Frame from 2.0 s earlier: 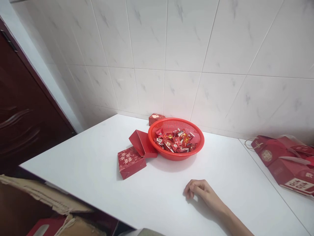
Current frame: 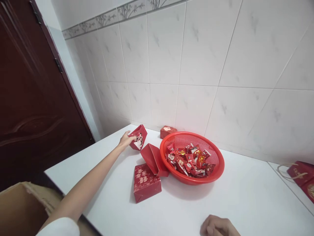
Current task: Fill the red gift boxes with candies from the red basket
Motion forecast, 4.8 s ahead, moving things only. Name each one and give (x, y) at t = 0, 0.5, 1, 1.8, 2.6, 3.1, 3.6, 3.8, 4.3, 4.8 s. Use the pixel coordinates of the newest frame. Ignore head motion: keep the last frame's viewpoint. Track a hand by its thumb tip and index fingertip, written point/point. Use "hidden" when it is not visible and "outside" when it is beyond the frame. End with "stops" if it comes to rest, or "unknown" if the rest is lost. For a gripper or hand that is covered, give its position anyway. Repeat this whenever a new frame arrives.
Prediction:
red gift box with cartoon couple: (138, 138) (144, 145) (167, 153) stops
plain red gift box with window: (154, 160) (154, 160) (158, 167) (182, 195) (205, 203) (244, 208) (250, 235) outside outside (248, 225)
red gift box with gold floral print: (147, 182) (147, 182) (147, 182) (147, 182) (171, 192) (196, 207) (256, 221) stops
left hand: (137, 138)/(134, 133) (141, 155)/(139, 146) (151, 174)/(160, 168) (179, 181)/(182, 176) (156, 232)/(168, 194) outside/(196, 215) outside outside (158, 215)/(165, 205) (172, 228)/(180, 220)

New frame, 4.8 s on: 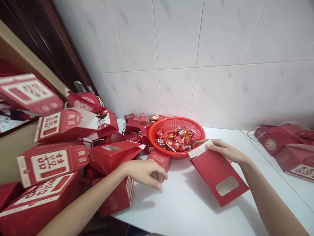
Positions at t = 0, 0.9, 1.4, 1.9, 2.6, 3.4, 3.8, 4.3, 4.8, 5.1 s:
plain red gift box with window: (218, 175) (235, 176) (243, 176) (201, 163) (185, 171) (186, 175) stops
red gift box with small gold label: (159, 161) (167, 166) (155, 150) (158, 151) stops
left hand: (161, 190)/(168, 185) (155, 220)/(171, 201) (144, 186)/(159, 169) (185, 150)/(184, 144) (183, 159)/(185, 157) (181, 136)/(183, 136) (188, 141)/(188, 137) (191, 150)/(195, 145) (190, 142)/(192, 144) (187, 135)/(192, 133)
right hand: (204, 144)/(199, 148) (217, 144)/(215, 148) (226, 143)/(226, 149) (205, 139)/(203, 146) (202, 136)/(199, 136) (191, 135)/(191, 133) (192, 129)/(192, 130) (197, 129)/(197, 127) (202, 128)/(206, 129) (203, 129)/(208, 130)

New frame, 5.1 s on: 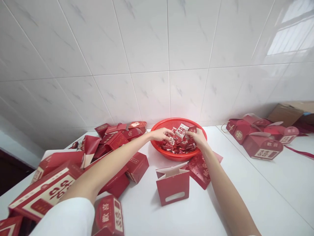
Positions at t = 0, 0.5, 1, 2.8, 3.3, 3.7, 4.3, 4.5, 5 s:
plain red gift box with window: (173, 186) (173, 186) (173, 186) (151, 188) (173, 186) stops
red gift box with gold floral print: (199, 171) (199, 171) (199, 171) hidden (191, 128) stops
handful of dark red candy packets: hidden hidden hidden hidden hidden hidden (168, 132) (170, 133) (184, 129)
left hand: (170, 141)/(175, 137) (171, 148)/(175, 144) (162, 157)/(166, 155) (146, 167)/(140, 176) (167, 159)/(171, 164) (165, 162)/(175, 153) (173, 140)/(169, 140) (175, 140)/(173, 137) (183, 156)/(185, 154)
right hand: (184, 132)/(189, 132) (181, 131)/(182, 133) (195, 127)/(195, 128) unknown

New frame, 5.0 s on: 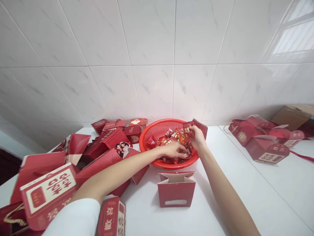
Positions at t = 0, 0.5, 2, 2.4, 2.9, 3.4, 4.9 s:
plain red gift box with window: (176, 191) (176, 191) (177, 187) (179, 190) (177, 189) (178, 188) (175, 184)
handful of dark red candy packets: (188, 130) (184, 138) (200, 158) (181, 163) (174, 158) (176, 156) hidden
left hand: (186, 158)/(188, 156) (177, 145)/(175, 141) (171, 174)/(177, 166) (173, 183)/(175, 170) (172, 181)/(172, 168) (171, 180)/(174, 166) (168, 177)/(173, 174)
right hand: (189, 128)/(189, 127) (182, 131)/(183, 132) (196, 155)/(189, 139) (176, 164)/(171, 153) (172, 160)/(167, 153) (171, 159)/(171, 153) (180, 169)/(182, 173)

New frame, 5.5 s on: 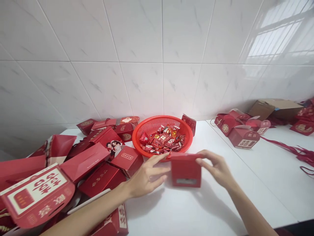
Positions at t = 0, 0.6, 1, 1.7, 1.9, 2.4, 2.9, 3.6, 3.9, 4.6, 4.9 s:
plain red gift box with window: (186, 170) (282, 158) (261, 152) stops
red gift box with gold floral print: (189, 124) (189, 124) (189, 124) (202, 128) (212, 154) (166, 187) stops
left hand: (163, 173)/(171, 170) (161, 177)/(169, 178) (161, 177)/(168, 178) (161, 179)/(169, 177) (163, 179)/(169, 159) (161, 174)/(166, 175) (164, 176)/(169, 174) (160, 138)/(163, 140) (159, 155)/(160, 151) (162, 152)/(164, 151) (166, 139)/(166, 137)
right hand: (199, 158)/(197, 158) (308, 148)/(310, 141) unknown

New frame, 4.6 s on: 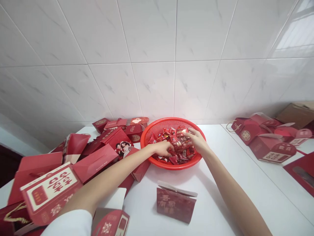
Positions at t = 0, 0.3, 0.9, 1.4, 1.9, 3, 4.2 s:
left hand: (170, 157)/(173, 156) (176, 144)/(176, 142) (175, 138)/(174, 129) (175, 148)/(177, 145) (168, 145)/(175, 145) (171, 153)/(176, 152) (175, 137)/(175, 130)
right hand: (182, 133)/(183, 133) (184, 132)/(185, 133) (182, 134)/(183, 133) (184, 131)/(185, 130) (185, 131)/(187, 130) (185, 131)/(186, 130) (187, 129)/(186, 127)

